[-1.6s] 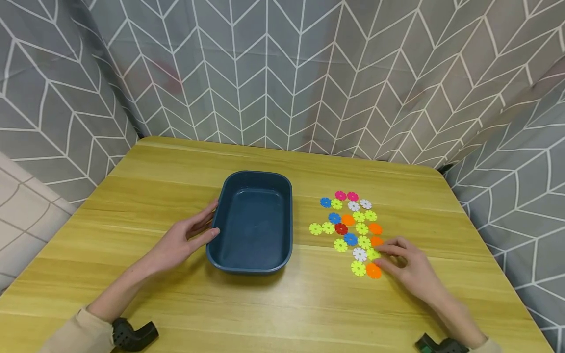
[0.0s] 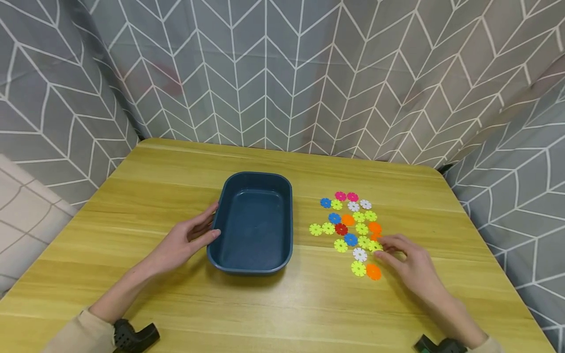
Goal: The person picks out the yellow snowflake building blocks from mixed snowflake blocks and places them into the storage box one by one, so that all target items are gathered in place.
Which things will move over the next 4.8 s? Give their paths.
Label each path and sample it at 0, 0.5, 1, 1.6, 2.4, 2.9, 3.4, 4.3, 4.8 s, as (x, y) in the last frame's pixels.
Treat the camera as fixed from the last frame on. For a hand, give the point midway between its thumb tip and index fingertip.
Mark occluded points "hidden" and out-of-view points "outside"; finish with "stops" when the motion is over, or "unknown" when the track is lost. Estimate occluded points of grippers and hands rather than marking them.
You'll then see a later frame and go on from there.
yellow snowflake block: (375, 247) (347, 230) (306, 209) (273, 194) (247, 182) (241, 181) (239, 194) (242, 202) (243, 202)
right hand: (377, 251) (350, 234) (305, 212) (271, 195) (244, 181) (237, 179) (236, 191) (240, 196) (252, 188)

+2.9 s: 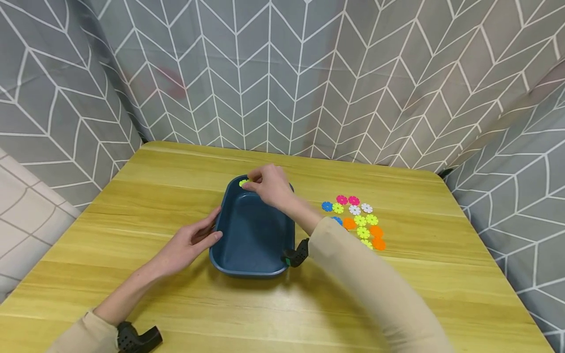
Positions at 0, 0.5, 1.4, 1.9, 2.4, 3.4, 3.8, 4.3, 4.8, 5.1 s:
yellow snowflake block: (245, 183) (241, 196) (245, 204) stops
right hand: (240, 182) (239, 193) (242, 199) (254, 190) (290, 189) (368, 224) (369, 230) stops

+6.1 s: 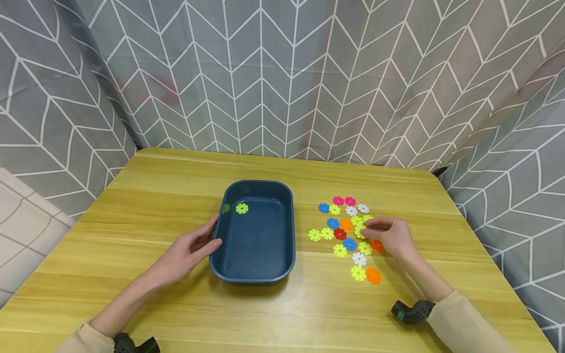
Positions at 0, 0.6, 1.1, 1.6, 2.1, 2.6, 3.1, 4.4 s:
yellow snowflake block: (359, 231) (355, 229) (349, 227) (332, 221) (320, 215) (314, 211) (304, 208) (270, 204)
right hand: (362, 229) (358, 226) (350, 224) (334, 218) (321, 212) (315, 207) (304, 202) (273, 199)

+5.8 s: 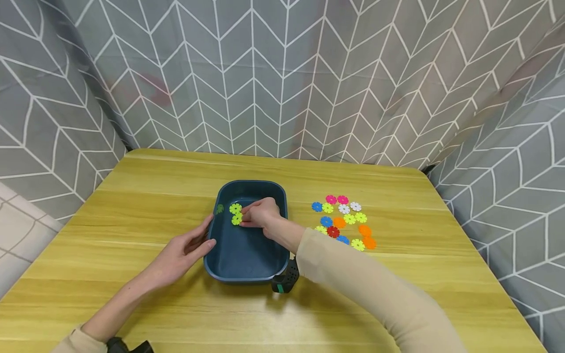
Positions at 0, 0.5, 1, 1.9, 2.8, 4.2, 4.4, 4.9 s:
right hand: (238, 216) (238, 218) (238, 219) (247, 211) (310, 202) (370, 211) (367, 213) (366, 215)

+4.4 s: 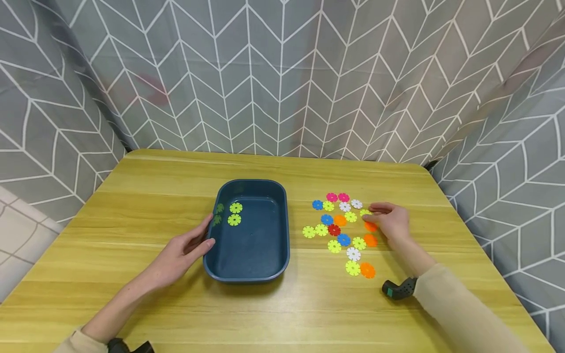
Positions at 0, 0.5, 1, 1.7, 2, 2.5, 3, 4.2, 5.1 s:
yellow snowflake block: (365, 213) (366, 213) (366, 214) (367, 215) (365, 213) (361, 211) (356, 210) (334, 207) (305, 207)
right hand: (368, 211) (367, 213) (371, 211) (372, 210) (371, 208) (367, 209) (364, 207) (342, 203) (311, 204)

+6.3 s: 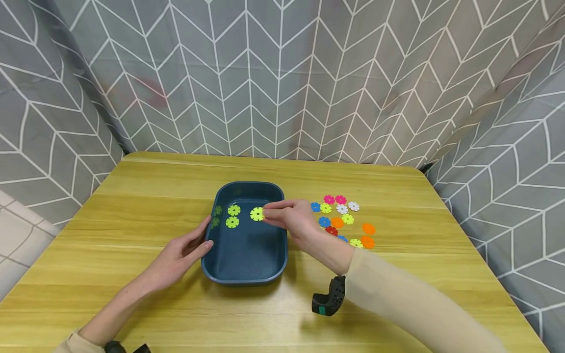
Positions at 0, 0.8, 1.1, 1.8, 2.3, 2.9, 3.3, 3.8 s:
yellow snowflake block: (257, 214) (229, 225) (229, 230) (230, 234) stops
right hand: (262, 209) (233, 221) (232, 228) (231, 232) (233, 232) (234, 232) (235, 228) (240, 218)

